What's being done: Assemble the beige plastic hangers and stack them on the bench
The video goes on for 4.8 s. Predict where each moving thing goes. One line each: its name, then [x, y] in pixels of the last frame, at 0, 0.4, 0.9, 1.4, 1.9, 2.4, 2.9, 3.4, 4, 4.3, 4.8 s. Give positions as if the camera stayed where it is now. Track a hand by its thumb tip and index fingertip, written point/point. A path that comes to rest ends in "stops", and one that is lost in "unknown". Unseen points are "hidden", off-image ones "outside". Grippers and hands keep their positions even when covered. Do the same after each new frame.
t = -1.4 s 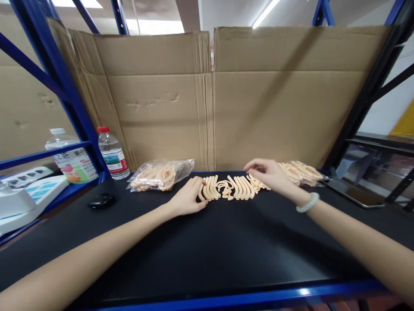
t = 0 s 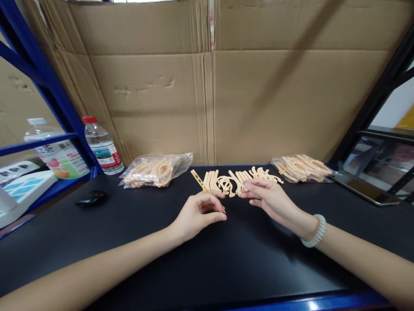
beige plastic hanger arm: [206, 189] [213, 200] [207, 206] [208, 212] [210, 215] [210, 215] [208, 205] [209, 199] [206, 197] [205, 197] [201, 201]
beige plastic hanger hook: [232, 179] [240, 187] [244, 193] [239, 199] [239, 201] [240, 200] [243, 198] [230, 191] stops
beige plastic hanger arm: [237, 181] [237, 181] [237, 181] [237, 181] [237, 181] [237, 181] [237, 181] [237, 181] [239, 180] [248, 178] [236, 173]
left hand: [228, 218]/[221, 214] [224, 203]/[215, 179] [230, 214]/[219, 208] [229, 215]/[223, 212] [230, 215]/[224, 214] [231, 217]/[223, 216] [227, 209]/[217, 207] [232, 212]/[227, 210] [231, 208]/[227, 206] [230, 208]/[225, 206] [230, 211]/[223, 208]
right hand: [245, 183]/[243, 184] [241, 193]/[240, 193] [237, 200]/[238, 199] [235, 205]/[236, 208] [234, 208]/[236, 211] [229, 211]/[235, 212] [233, 204]/[232, 209] [240, 190]/[236, 185] [241, 184]/[237, 186] [256, 173]/[252, 173] [245, 188]/[246, 188]

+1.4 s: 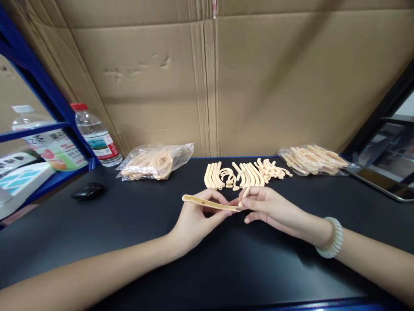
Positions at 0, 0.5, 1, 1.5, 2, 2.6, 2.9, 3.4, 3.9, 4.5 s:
beige plastic hanger arm: [210, 204] [212, 207] [212, 208] [210, 197] [211, 191] [208, 189] [207, 190] [203, 193] [203, 196] [205, 198]
beige plastic hanger hook: [245, 194] [244, 196] [246, 195] [250, 193] [235, 185] [235, 184] [234, 184] [233, 185] [231, 188] [225, 198]
beige plastic hanger arm: [239, 173] [239, 173] [239, 173] [239, 173] [239, 173] [244, 172] [256, 170] [242, 165] [249, 180] [250, 187]
left hand: [234, 211]/[227, 208] [234, 212]/[228, 210] [236, 214]/[227, 212] [232, 205]/[220, 202] [237, 209]/[231, 205] [235, 205]/[230, 201] [235, 204]/[229, 201] [234, 208]/[227, 204] [235, 210]/[228, 206] [239, 217]/[233, 214]
right hand: [240, 201]/[242, 203] [240, 205]/[241, 207] [234, 207]/[240, 208] [238, 200]/[236, 205] [245, 184]/[241, 178] [246, 177]/[241, 179] [265, 165]/[260, 164] [252, 182]/[252, 181] [239, 205]/[237, 200] [237, 209]/[235, 205]

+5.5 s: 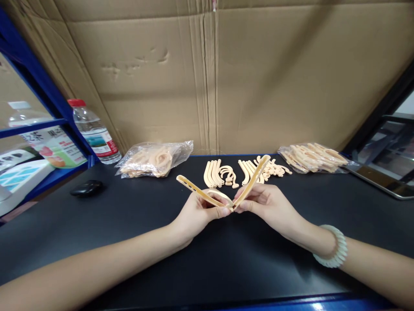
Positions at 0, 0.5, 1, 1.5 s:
beige plastic hanger arm: [203, 194] [201, 194] [203, 192] [220, 205]
beige plastic hanger hook: [222, 194] [220, 194] [233, 184] [245, 182]
beige plastic hanger arm: [252, 182] [250, 183] [253, 186] [268, 207]
left hand: [235, 212]/[230, 209] [234, 212]/[229, 209] [234, 205]/[227, 202] [213, 198]/[208, 195]
right hand: [236, 205]/[235, 199] [234, 207]/[235, 204] [234, 208]/[239, 201] [274, 204]/[275, 204]

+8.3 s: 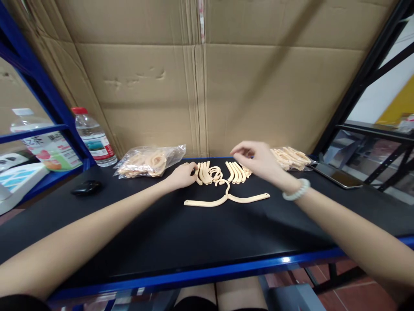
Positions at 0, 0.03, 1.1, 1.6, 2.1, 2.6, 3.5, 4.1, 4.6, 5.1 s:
beige plastic hanger arm: [197, 175] [197, 174] [194, 177] [196, 189] [196, 191] [198, 194] [198, 183] [192, 186] stops
beige plastic hanger hook: hidden hidden [228, 155] [228, 171] [229, 172] [227, 176] [226, 174] [221, 174] [206, 173] [209, 174]
beige plastic hanger arm: [231, 172] [231, 172] hidden hidden hidden hidden hidden [230, 168] [231, 160] [221, 164]
left hand: [200, 174]/[198, 171] [200, 174]/[197, 171] [205, 178]/[201, 177] [211, 191]/[206, 191] [211, 193]/[205, 193] [212, 194]/[208, 195] [218, 191]/[209, 187] [218, 192]/[217, 189] [218, 192]/[213, 190] [218, 192]/[215, 193]

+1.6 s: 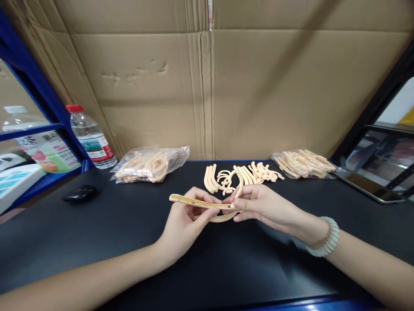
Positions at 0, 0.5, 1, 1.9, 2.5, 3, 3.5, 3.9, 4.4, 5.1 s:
beige plastic hanger arm: [201, 204] [201, 206] [204, 209] [204, 196] [196, 198] [195, 196] [193, 198] [194, 200] [195, 205] [193, 196]
beige plastic hanger hook: [241, 182] [242, 183] [239, 188] [238, 186] [232, 184] [213, 183] [217, 185] [218, 193] [214, 204] [226, 184]
beige plastic hanger arm: hidden hidden hidden hidden [240, 174] [243, 167] [232, 172] [236, 184] [232, 189] [248, 196]
left hand: [219, 207]/[212, 206] [220, 209]/[212, 209] [221, 211]/[215, 212] [229, 209]/[217, 202] [228, 210]/[226, 203] [229, 209]/[222, 206] [229, 210]/[224, 209] [230, 216]/[223, 215] [230, 224]/[225, 221] [224, 207]/[212, 209]
right hand: [231, 205]/[231, 205] [232, 203]/[234, 204] [232, 206]/[233, 207] [224, 209]/[225, 213] [239, 188]/[235, 188] [249, 166]/[242, 166] [232, 198]/[233, 187] [228, 210]/[226, 205] [227, 219]/[225, 217] [242, 203]/[246, 196]

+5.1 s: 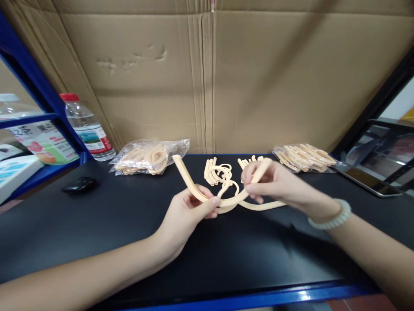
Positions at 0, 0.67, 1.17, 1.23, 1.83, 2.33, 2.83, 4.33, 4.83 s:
beige plastic hanger arm: hidden [217, 199] [217, 199] [217, 199] [213, 212] [211, 191] [207, 194] hidden hidden
beige plastic hanger hook: [239, 183] [239, 183] [239, 183] [239, 183] [238, 187] [235, 174] [232, 177] hidden hidden
beige plastic hanger arm: [262, 207] [262, 207] [262, 207] [262, 207] [264, 207] [253, 191] [255, 193] hidden hidden
beige plastic hanger arm: [193, 188] [216, 216] [212, 208] [212, 203] [212, 216] [210, 193] [207, 200] hidden hidden
beige plastic hanger hook: [227, 176] [251, 180] [238, 184] [237, 181] [238, 190] [237, 175] [235, 179] hidden hidden
beige plastic hanger arm: [248, 188] [262, 211] [257, 205] [256, 201] [262, 211] [252, 192] [255, 197] hidden hidden
beige plastic hanger arm: [206, 172] [206, 172] [206, 172] [206, 172] [206, 172] [206, 172] [206, 172] [206, 192] [207, 198]
beige plastic hanger hook: hidden hidden hidden hidden [229, 160] [229, 160] [230, 161] [246, 170] [243, 179]
left hand: [224, 199]/[213, 200] [208, 213]/[208, 219] [204, 204]/[206, 207] [204, 199]/[205, 202] [196, 214]/[205, 214] [203, 192]/[207, 194] [206, 170]/[203, 169] [218, 199]/[207, 189] [219, 204]/[216, 198]
right hand: [243, 194]/[247, 188] [270, 213]/[274, 210] [271, 202]/[259, 202] [269, 197]/[257, 199] [281, 208]/[266, 210] [265, 190]/[258, 198] [240, 164]/[234, 165] [237, 192]/[238, 186] [233, 196]/[236, 199]

